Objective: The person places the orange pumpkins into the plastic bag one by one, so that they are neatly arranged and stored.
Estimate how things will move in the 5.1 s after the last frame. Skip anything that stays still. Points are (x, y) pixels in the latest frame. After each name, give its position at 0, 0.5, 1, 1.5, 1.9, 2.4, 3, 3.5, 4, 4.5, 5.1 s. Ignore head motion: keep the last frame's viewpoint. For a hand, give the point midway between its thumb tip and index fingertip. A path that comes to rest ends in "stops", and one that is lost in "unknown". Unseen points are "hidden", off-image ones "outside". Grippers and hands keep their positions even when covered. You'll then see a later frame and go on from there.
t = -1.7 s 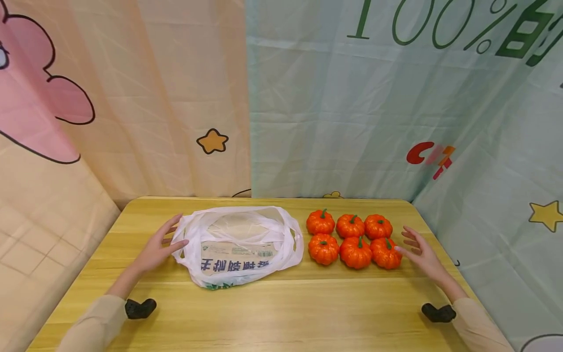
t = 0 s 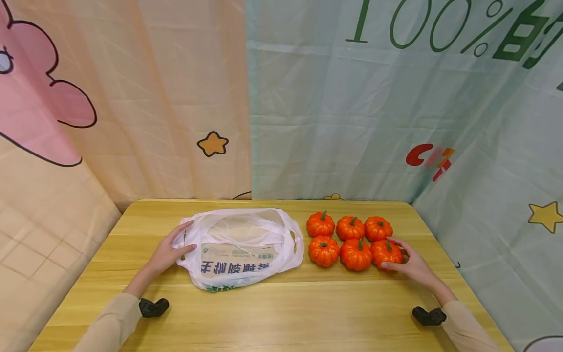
small orange pumpkin: (386, 254) (391, 248) (394, 241) (381, 228) (353, 224) (319, 223) (288, 228) (266, 230) (247, 230) (235, 224) (222, 223)
right hand: (385, 251) (391, 245) (393, 237) (379, 225) (352, 220) (316, 221) (284, 226) (260, 229) (241, 228) (228, 223) (214, 223)

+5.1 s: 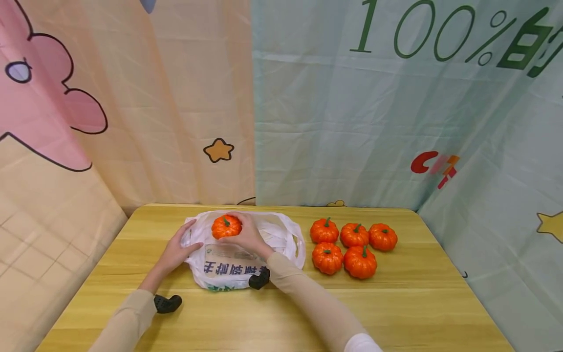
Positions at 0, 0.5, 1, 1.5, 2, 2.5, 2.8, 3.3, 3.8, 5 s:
right hand: (218, 228) (212, 230) (212, 229) (214, 228) (229, 225) (250, 221) (266, 220) (299, 225) (340, 225) (389, 229)

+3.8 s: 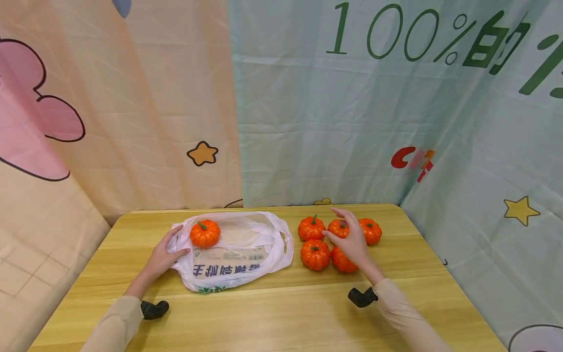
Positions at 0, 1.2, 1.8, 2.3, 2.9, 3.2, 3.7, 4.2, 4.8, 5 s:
small orange pumpkin: (369, 232) (369, 232) (368, 230) (368, 230) (370, 228) (370, 226) (363, 220) (341, 218) (306, 223) (293, 228)
right hand: (325, 221) (373, 223) (369, 228) (369, 229) (371, 227) (371, 225) (363, 220) (340, 218) (305, 226) (292, 230)

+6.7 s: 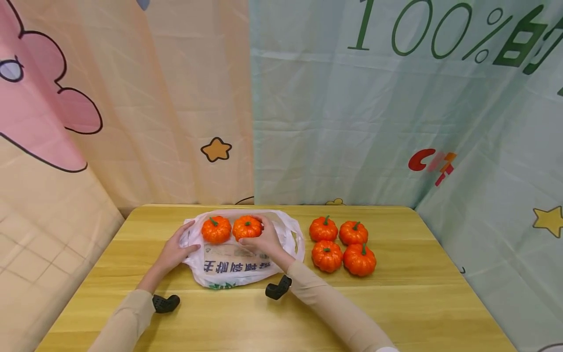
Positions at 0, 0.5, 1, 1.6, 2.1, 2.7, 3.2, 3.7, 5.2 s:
right hand: (243, 228) (242, 228) (243, 227) (242, 228) (244, 228) (258, 227) (276, 226) (302, 223) (362, 245)

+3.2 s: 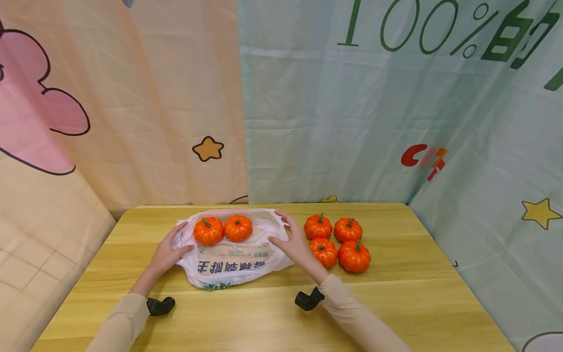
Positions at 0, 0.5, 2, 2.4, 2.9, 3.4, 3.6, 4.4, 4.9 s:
small orange pumpkin: (354, 256) (354, 256) (354, 256) (355, 256) (355, 256) (356, 255) (357, 254) (353, 233) (336, 226)
right hand: (269, 225) (296, 221) (356, 242) (354, 249) (354, 252) (355, 251) (356, 250) (352, 230) (333, 223)

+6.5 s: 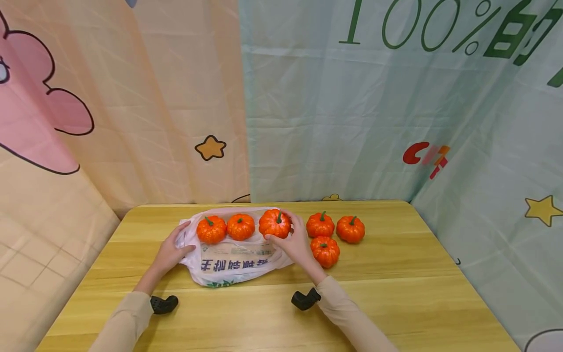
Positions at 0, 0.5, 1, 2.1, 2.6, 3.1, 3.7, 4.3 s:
right hand: (271, 223) (269, 221) (269, 221) (264, 224) (267, 224) (268, 225) (278, 225) (303, 223)

